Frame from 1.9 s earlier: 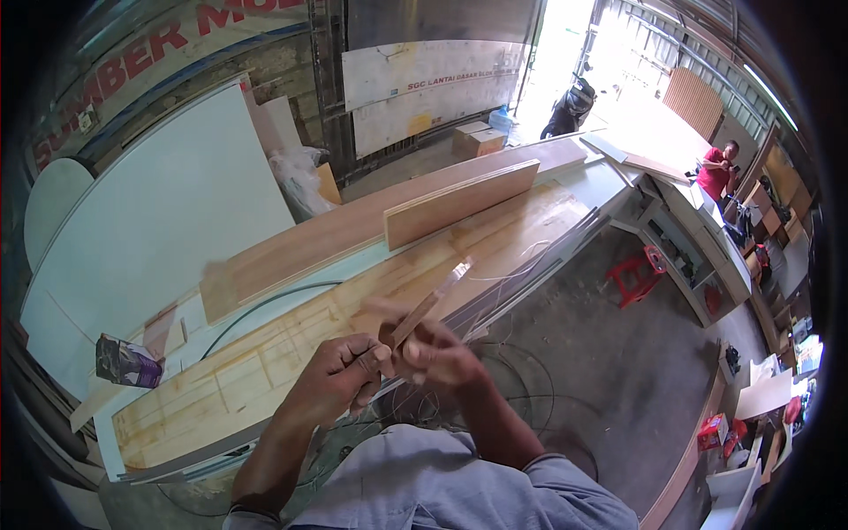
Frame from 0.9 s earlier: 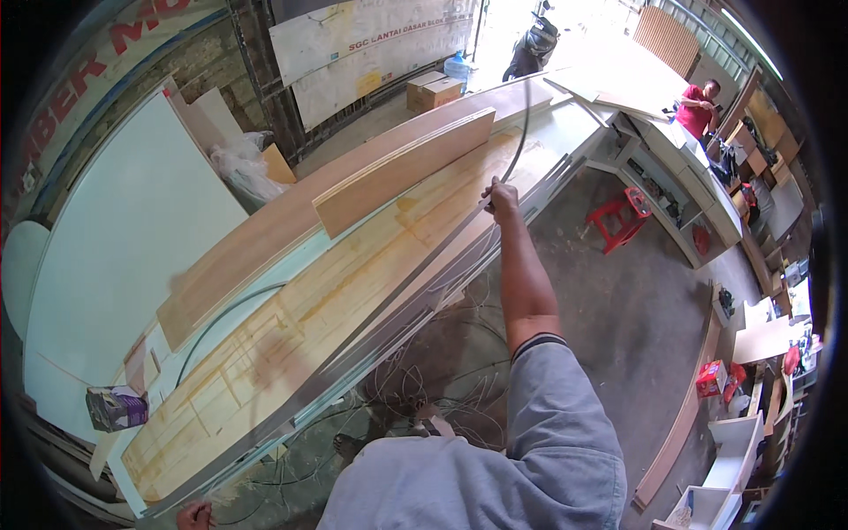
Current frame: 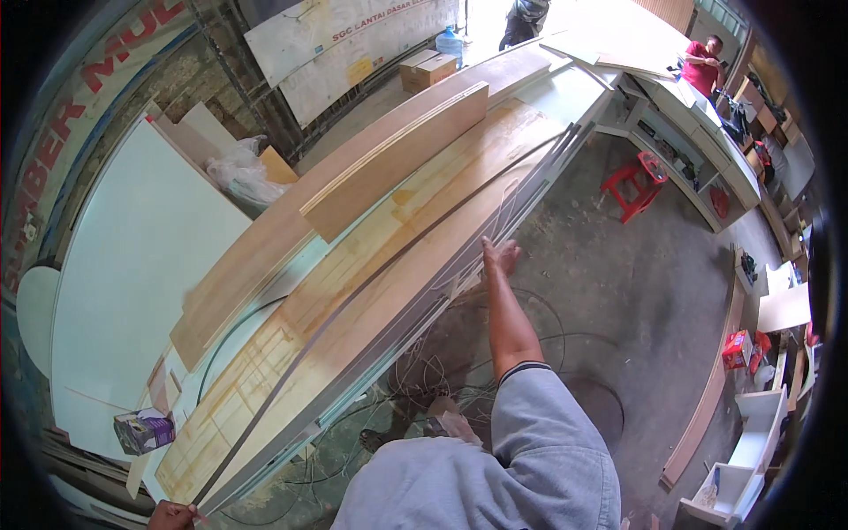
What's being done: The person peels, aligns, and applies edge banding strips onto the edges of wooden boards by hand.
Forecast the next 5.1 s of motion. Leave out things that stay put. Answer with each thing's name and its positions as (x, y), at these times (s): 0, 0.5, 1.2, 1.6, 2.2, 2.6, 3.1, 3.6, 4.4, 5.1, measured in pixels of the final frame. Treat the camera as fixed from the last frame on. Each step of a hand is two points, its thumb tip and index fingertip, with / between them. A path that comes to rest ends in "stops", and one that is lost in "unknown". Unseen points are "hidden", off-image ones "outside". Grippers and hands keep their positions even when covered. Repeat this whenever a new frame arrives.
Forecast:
long grey-brown edge banding strip: (366, 284) (363, 293) (324, 351) (350, 351) (321, 382) (300, 412) (307, 408) (315, 408) (328, 401) (361, 362)
thin pale banding offcut: (504, 219) (559, 244) hidden hidden hidden hidden hidden hidden hidden hidden
left hand: (194, 506)/(199, 518) (197, 501)/(203, 517) (208, 462)/(212, 477) (232, 453)/(234, 466) (242, 450)/(242, 458) (242, 460)/(233, 461) (244, 466)/(226, 462) (248, 468)/(229, 464) (256, 467)/(237, 463) (259, 471)/(238, 465)
right hand: (489, 234)/(512, 239) (538, 273)/(537, 273) (316, 351)/(307, 331) (343, 368)/(338, 344) unknown

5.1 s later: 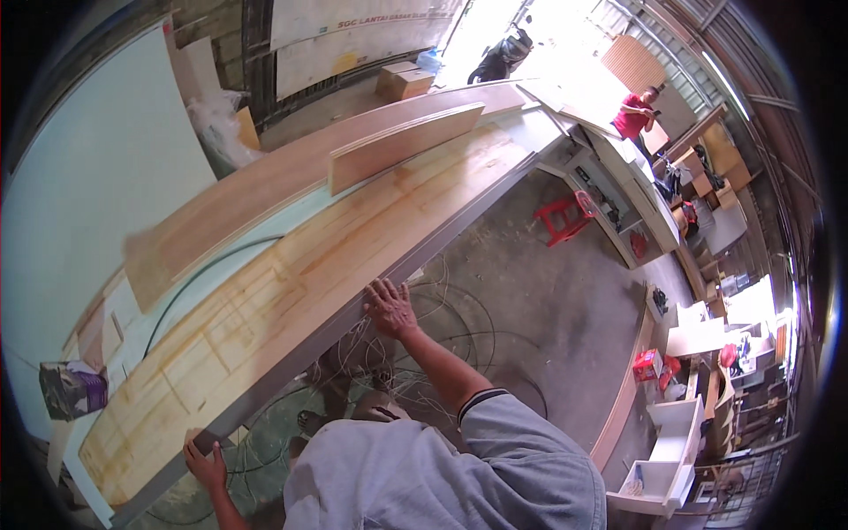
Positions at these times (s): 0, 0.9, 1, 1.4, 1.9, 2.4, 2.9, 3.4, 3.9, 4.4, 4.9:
long grey-brown edge banding strip: (331, 322) (329, 320) (329, 319) (330, 323) (365, 271) stops
long grey-brown edge banding strip: hidden hidden hidden hidden hidden hidden hidden (435, 331) (415, 337) (448, 317) (532, 230)
left hand: (214, 443)/(188, 437) (216, 437)/(190, 432) (215, 439)/(188, 434) (214, 437)/(187, 436) (333, 477)/(308, 466) (333, 469)/(310, 453) (323, 461)/(302, 446) (320, 470)/(301, 451) (314, 462)/(294, 441) (386, 365)/(373, 342) (285, 433)/(282, 428)
right hand: (368, 304)/(371, 281) (370, 296)/(374, 274) (369, 298)/(373, 276) (392, 281)/(402, 264) (393, 399)/(398, 397) (403, 359)/(399, 361) (379, 358)/(378, 360) (386, 350)/(383, 351) (389, 338)/(384, 339) (426, 329)/(412, 330) (655, 184)/(641, 180)

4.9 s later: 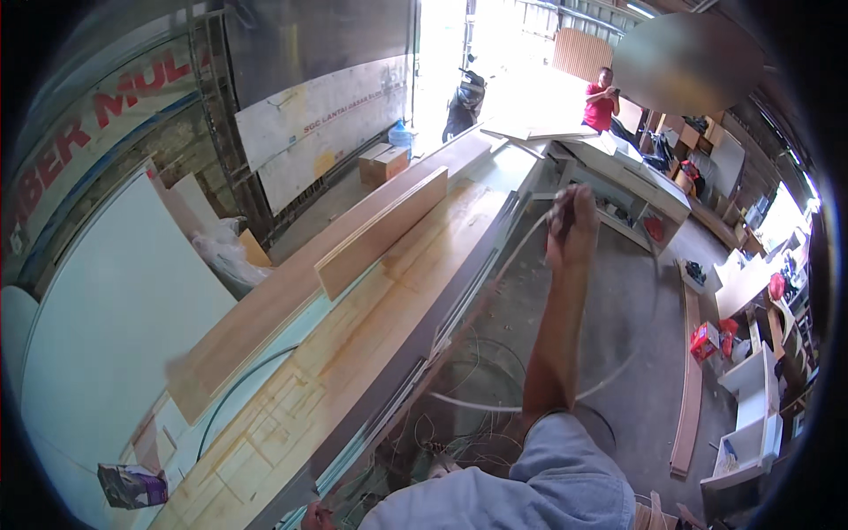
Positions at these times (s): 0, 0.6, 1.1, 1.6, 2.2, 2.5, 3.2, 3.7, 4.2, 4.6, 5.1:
long grey-brown edge banding strip: (488, 289) (417, 297) (415, 332) (377, 368) (315, 420) (313, 440) (291, 485) (287, 491) (285, 495) (256, 511) (302, 495)
left hand: (327, 511)/(324, 507) outside outside outside outside outside outside outside outside outside unknown
right hand: (587, 189)/(573, 192) (450, 226)/(453, 226) (430, 295)/(429, 302) (411, 317)/(408, 327) (383, 346)/(384, 334) (377, 377)/(374, 358) (370, 394)/(365, 372) stops

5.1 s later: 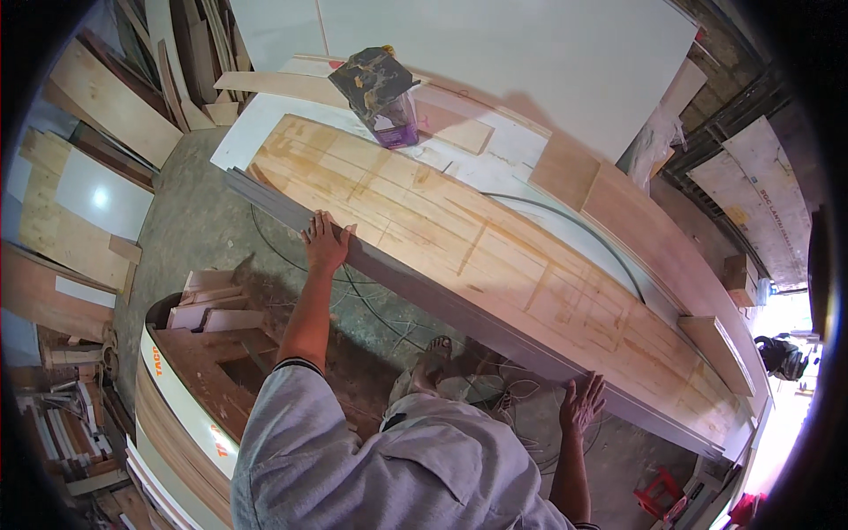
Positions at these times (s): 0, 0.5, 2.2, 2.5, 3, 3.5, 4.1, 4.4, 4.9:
long grey-brown edge banding strip: (444, 290) (478, 312) (649, 407) stops
long grey-brown edge banding strip: hidden hidden (486, 420) (570, 433) (642, 488) (703, 458) (662, 400) (627, 368) (580, 341)
right hand: (573, 381)/(596, 370) (569, 379)/(594, 368) (500, 395)/(498, 391) (583, 434)/(580, 424) (692, 524)/(693, 518) unknown

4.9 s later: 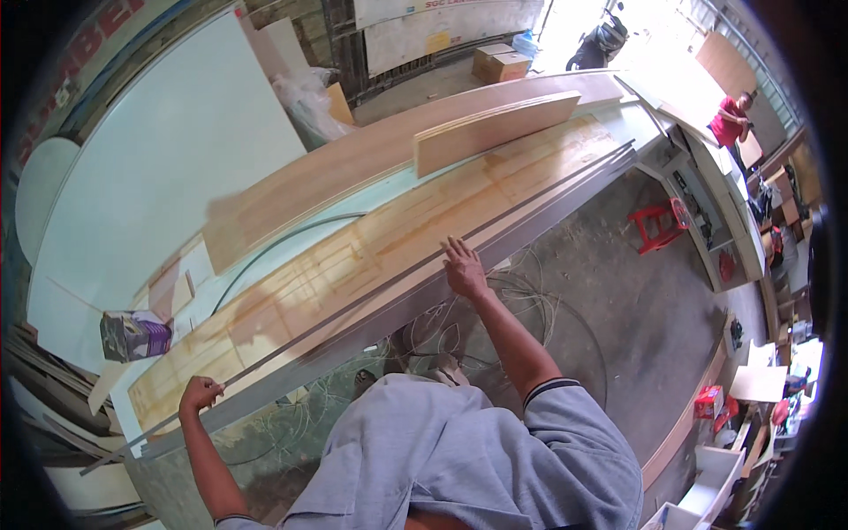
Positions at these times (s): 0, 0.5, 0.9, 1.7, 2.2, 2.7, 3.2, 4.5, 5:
long grey-brown edge banding strip: (378, 291) (358, 323) (328, 338) (315, 348) (290, 362) (362, 320) (497, 221) stops
bent grey edge banding strip: hidden hidden hidden hidden hidden hidden hidden (484, 347) (516, 298)
left hand: (222, 383)/(218, 392) (241, 385)/(233, 388) (243, 383)/(234, 388) (243, 394)/(220, 390) (234, 401)/(212, 398) (227, 400)/(208, 396) (371, 416)/(367, 406) (389, 417)/(370, 401) (495, 329)/(495, 332)
right hand: (445, 258)/(445, 238) (428, 286)/(436, 261) (427, 290)/(435, 264) (422, 294)/(428, 266) unknown

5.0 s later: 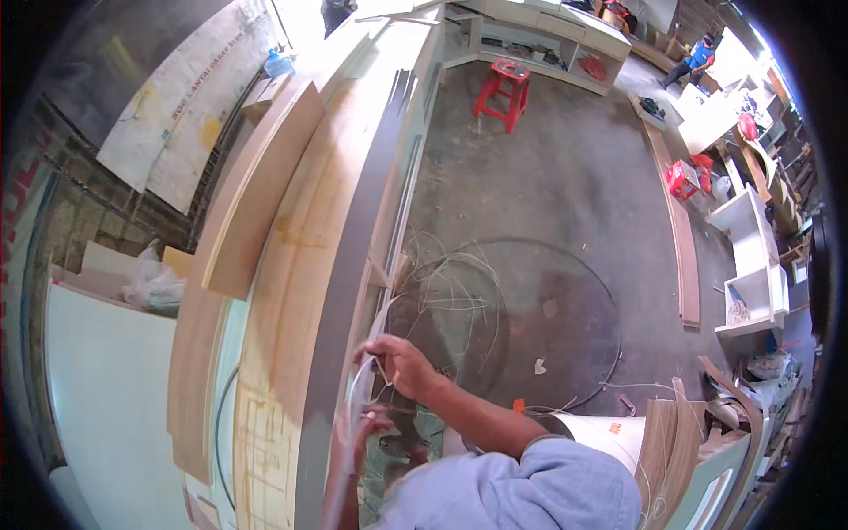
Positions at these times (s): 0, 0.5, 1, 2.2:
bent grey edge banding strip: (368, 355) (308, 410) (382, 392) (575, 332)
left hand: (366, 405)/(378, 398) (263, 481)/(301, 480) (306, 460)/(329, 456) (387, 419)/(380, 424)
right hand: (373, 341)/(364, 345) (350, 320)/(338, 330) (448, 313)/(446, 316) (652, 345)/(650, 352)

